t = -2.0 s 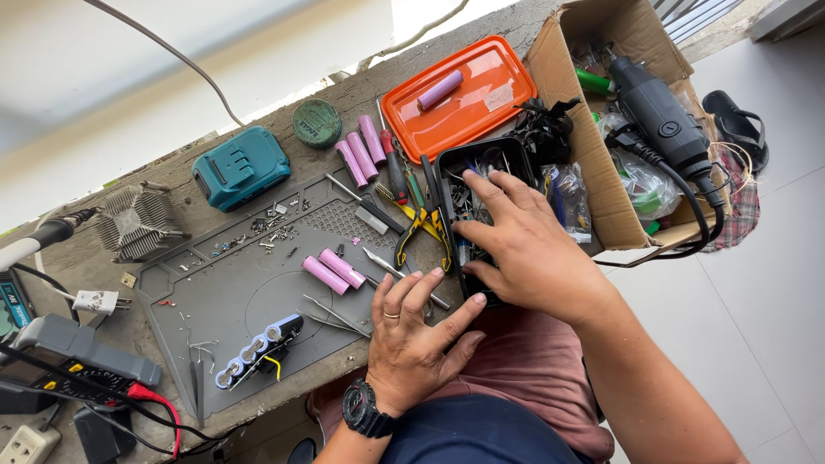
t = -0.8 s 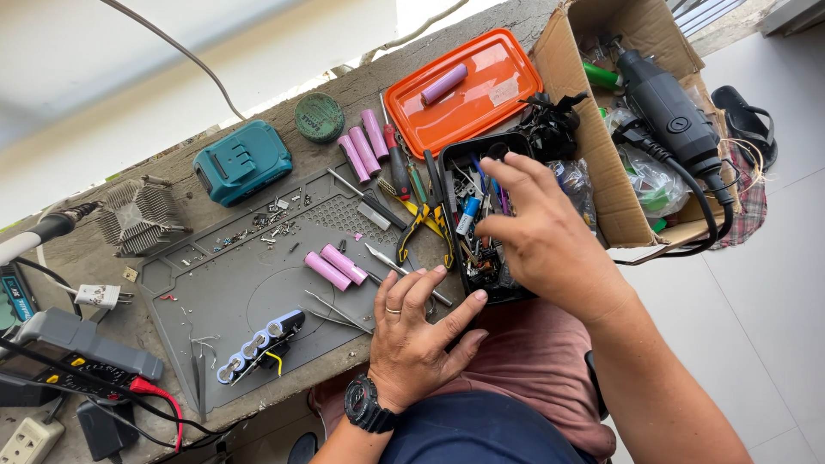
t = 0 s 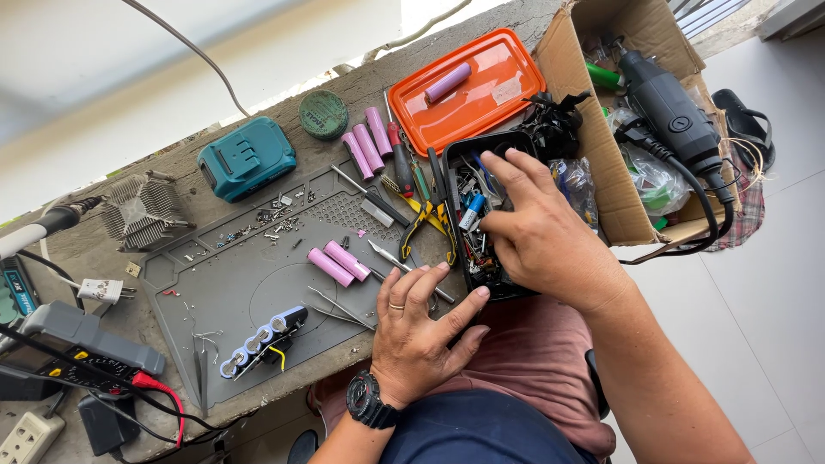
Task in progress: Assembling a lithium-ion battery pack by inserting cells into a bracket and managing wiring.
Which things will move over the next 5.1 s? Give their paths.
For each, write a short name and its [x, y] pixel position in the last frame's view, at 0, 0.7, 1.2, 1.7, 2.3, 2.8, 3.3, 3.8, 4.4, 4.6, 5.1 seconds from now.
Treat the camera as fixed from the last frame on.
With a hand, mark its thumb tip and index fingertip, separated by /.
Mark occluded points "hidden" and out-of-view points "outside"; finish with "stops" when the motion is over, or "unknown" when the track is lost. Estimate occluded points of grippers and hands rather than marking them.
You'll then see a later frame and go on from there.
straight metal tweezers: [201, 376] [201, 376] [201, 376] [201, 376] [144, 426] [367, 374] [510, 264] [500, 259] [510, 257] [554, 244] [579, 248]
left hand: [483, 322]/[483, 292] [456, 357]/[459, 340] [354, 431]/[360, 413] [171, 416]/[165, 398] [162, 451]/[147, 443] [327, 452]/[352, 416] [481, 312]/[483, 294] [486, 311]/[482, 287] [485, 313]/[482, 289] [482, 316]/[482, 289] [471, 262]/[471, 245]
right hand: [502, 229]/[497, 236] [473, 224]/[460, 214] [349, 334]/[336, 320] [315, 354]/[305, 339] [295, 408]/[288, 403] [375, 377]/[355, 362] [491, 249]/[501, 256] [485, 245]/[491, 255] [494, 241]/[501, 254] [517, 238]/[539, 244] [541, 250]/[570, 246]

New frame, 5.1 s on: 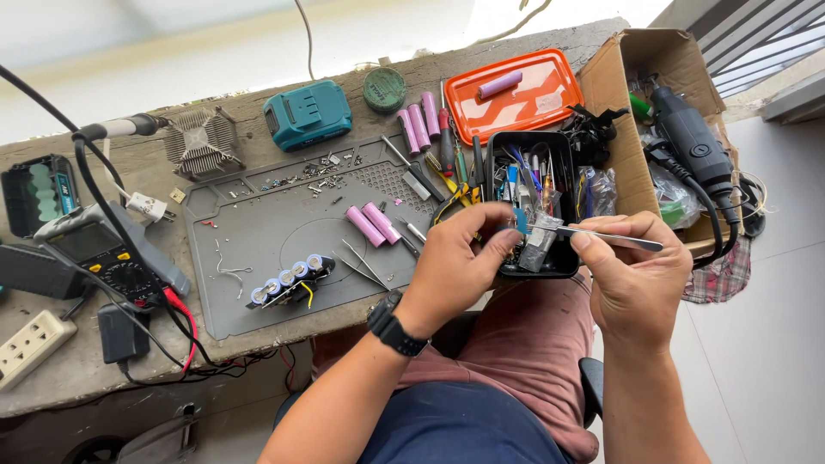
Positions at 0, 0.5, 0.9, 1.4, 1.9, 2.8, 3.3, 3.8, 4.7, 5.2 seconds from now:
small blue tape strip: [521, 223] [432, 284] [387, 313] [329, 351] [326, 331] [293, 307] [291, 303] [288, 299] [276, 297] [271, 292]
left hand: [515, 235]/[516, 220] [420, 295]/[431, 289] [359, 342]/[370, 332] [314, 340]/[322, 334] [290, 332]/[299, 324] [267, 304]/[245, 288] [271, 307]/[248, 291] [271, 308]/[250, 292] [276, 310]/[252, 296] [275, 309]/[241, 296]
right hand: [578, 235]/[606, 235] [505, 233]/[515, 217] [369, 336]/[359, 338] [340, 356]/[330, 351] [339, 341]/[336, 329] [307, 318]/[306, 302] [301, 313]/[302, 294] [295, 304]/[294, 288] [284, 316]/[283, 288] [281, 302]/[275, 299]

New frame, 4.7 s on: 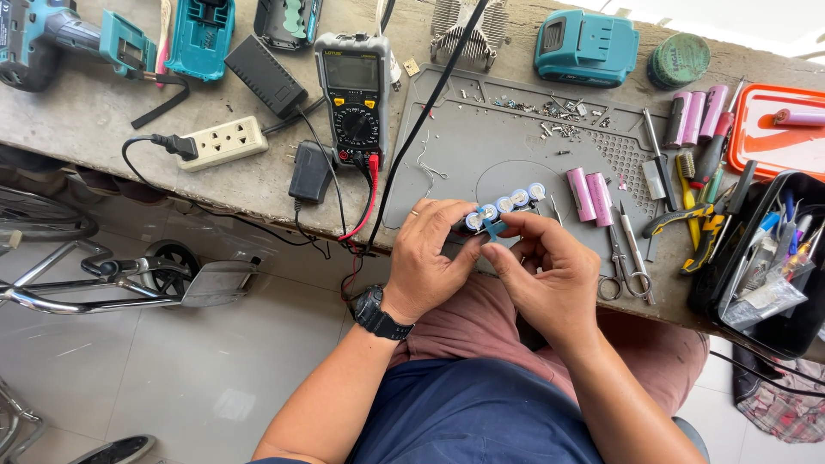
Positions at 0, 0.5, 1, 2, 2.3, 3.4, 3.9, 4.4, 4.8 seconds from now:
silver craft knife: [635, 253] [635, 253] [635, 253] [639, 235] [643, 239] [558, 244] [518, 225] [511, 226] [507, 226]
left hand: [485, 233]/[474, 208] [485, 231]/[471, 203] [485, 229]/[476, 211] [488, 228]/[479, 202] [488, 228]/[478, 206] [486, 234]/[471, 215] [483, 232]/[459, 193] [492, 228]/[476, 204] [488, 226]/[476, 203]
right hand: [489, 242]/[505, 216] [500, 229]/[503, 224] [499, 226]/[506, 220] [637, 260]/[630, 256] [671, 248]/[660, 240] [564, 250]/[558, 232] [516, 233]/[506, 229] stops

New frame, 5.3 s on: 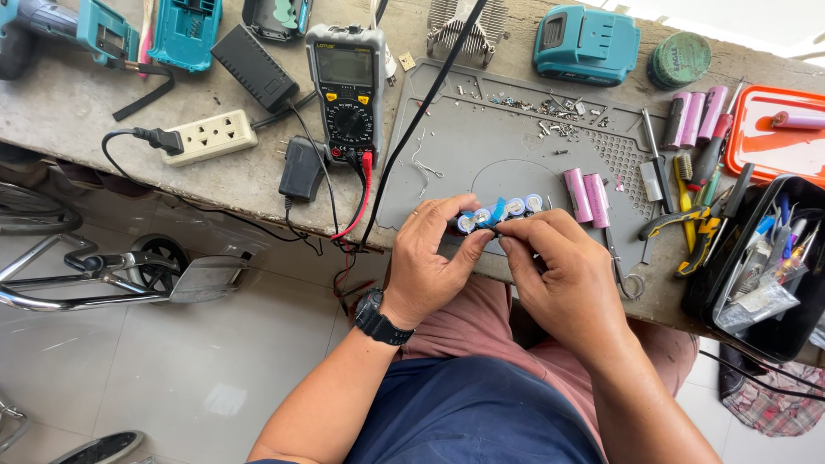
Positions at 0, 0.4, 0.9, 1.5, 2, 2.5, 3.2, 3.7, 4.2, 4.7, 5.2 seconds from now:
lavender battery cell pack with circuit board: [499, 215] [501, 215] [501, 216] [502, 215] [500, 215] [491, 224] [487, 229] [487, 229] [488, 231] [490, 231] [500, 236]
small blue tape strip: [495, 213] [497, 212] [499, 213] [499, 214] [496, 213] [498, 219] [489, 234] [489, 235] [489, 236] [491, 234] [496, 231]
silver craft knife: [505, 229] hidden hidden hidden [551, 228] [569, 235] [557, 234] [557, 231] [559, 232] [558, 223] [591, 176]
left hand: [490, 231]/[474, 200] [494, 231]/[482, 206] [498, 230]/[482, 212] [497, 228]/[482, 212] [493, 230]/[480, 210] [485, 232]/[477, 206] [485, 239]/[476, 213] stops
right hand: [509, 235]/[496, 229] [512, 236]/[497, 229] [512, 234]/[500, 231] [510, 235]/[502, 231] [568, 227]/[561, 218] [524, 230]/[513, 227] [519, 225]/[505, 235] [521, 225]/[507, 235] [523, 227]/[510, 237] [525, 217]/[527, 237] [581, 183]/[576, 182]

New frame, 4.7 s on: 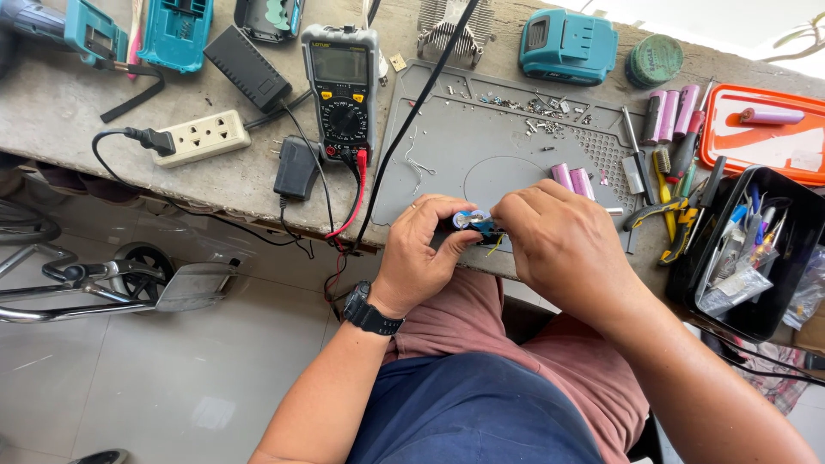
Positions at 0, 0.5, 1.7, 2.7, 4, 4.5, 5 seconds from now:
lavender battery cell pack with circuit board: [483, 224] [493, 228] [480, 231] [493, 239] [479, 234] stops
silver craft knife: [548, 214] [578, 168] [553, 221] [602, 169] [550, 236] stops
right hand: [517, 210]/[519, 228] [568, 176]/[564, 175] [513, 222]/[513, 241] [598, 164]/[598, 170] [516, 237]/[500, 242] [518, 235]/[507, 243] [518, 235]/[506, 245]

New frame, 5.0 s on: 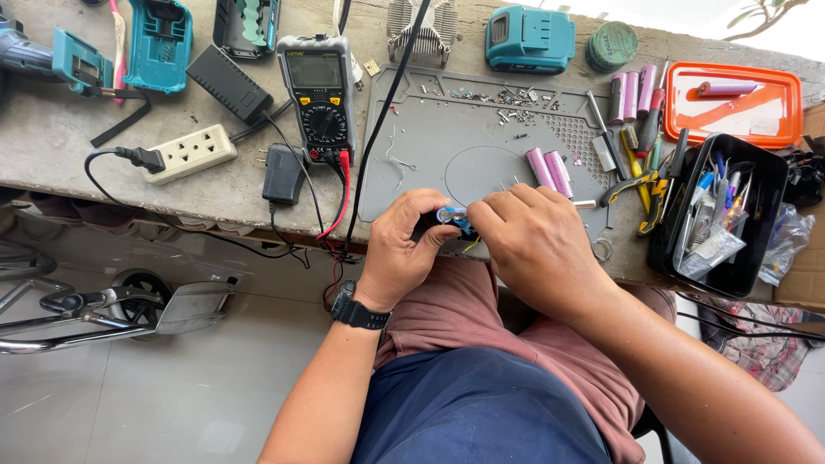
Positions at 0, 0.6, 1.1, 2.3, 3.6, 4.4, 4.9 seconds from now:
silver craft knife: [528, 209] [538, 216] [528, 219] [530, 232] [524, 232] [523, 213] [523, 211]
right hand: [498, 217]/[488, 227] [505, 214]/[497, 226] [495, 221]/[486, 228] [497, 235]/[486, 238] [497, 235]/[484, 234] [498, 213]/[498, 230] [496, 216]/[490, 229]

